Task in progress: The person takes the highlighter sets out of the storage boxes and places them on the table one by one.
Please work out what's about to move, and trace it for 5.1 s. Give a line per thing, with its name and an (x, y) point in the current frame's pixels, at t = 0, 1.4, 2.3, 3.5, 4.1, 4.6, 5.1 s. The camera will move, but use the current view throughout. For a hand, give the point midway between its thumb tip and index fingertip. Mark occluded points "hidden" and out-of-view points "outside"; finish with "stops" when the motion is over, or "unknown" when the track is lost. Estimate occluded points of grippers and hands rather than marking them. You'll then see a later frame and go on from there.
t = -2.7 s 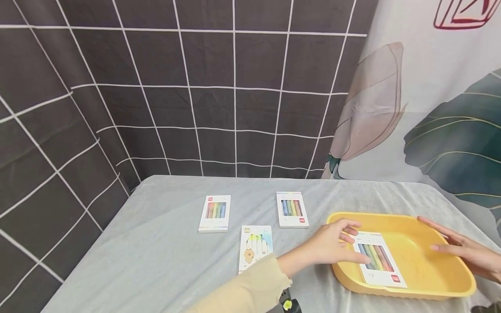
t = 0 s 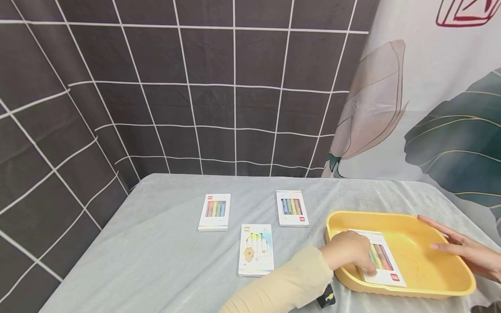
white box of pastel highlighters: (376, 258) (372, 260) (370, 257) (374, 252) (375, 251) (377, 249) (375, 245)
left hand: (374, 268) (367, 258) (369, 247) (383, 256) (381, 254) (379, 251) (375, 247)

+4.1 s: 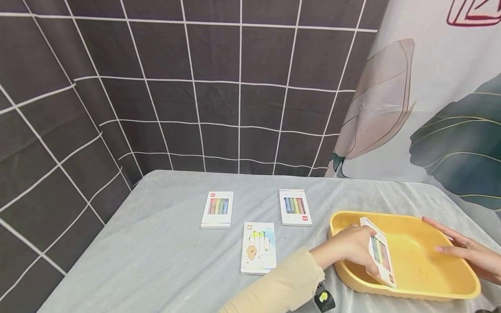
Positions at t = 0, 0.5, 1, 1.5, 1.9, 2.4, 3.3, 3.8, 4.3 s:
white box of pastel highlighters: (379, 252) (380, 250) (378, 247) (374, 241) (369, 236) (353, 230) (323, 217) (314, 213) (301, 207)
left hand: (384, 256) (383, 253) (378, 248) (372, 243) (366, 240) (350, 233) (318, 220) (309, 217) (296, 211)

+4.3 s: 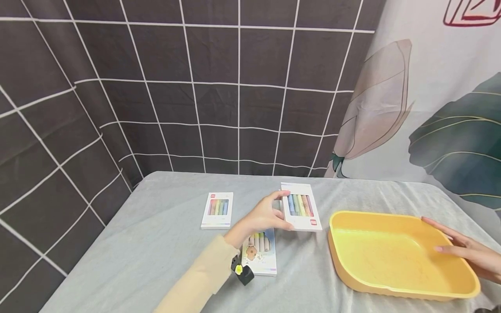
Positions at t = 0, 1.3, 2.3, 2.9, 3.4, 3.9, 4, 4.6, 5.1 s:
white box of pastel highlighters: (301, 207) (271, 189) (262, 182) stops
left hand: (295, 211) (265, 194) (255, 187) (253, 184) (252, 183) (251, 184) (251, 185) stops

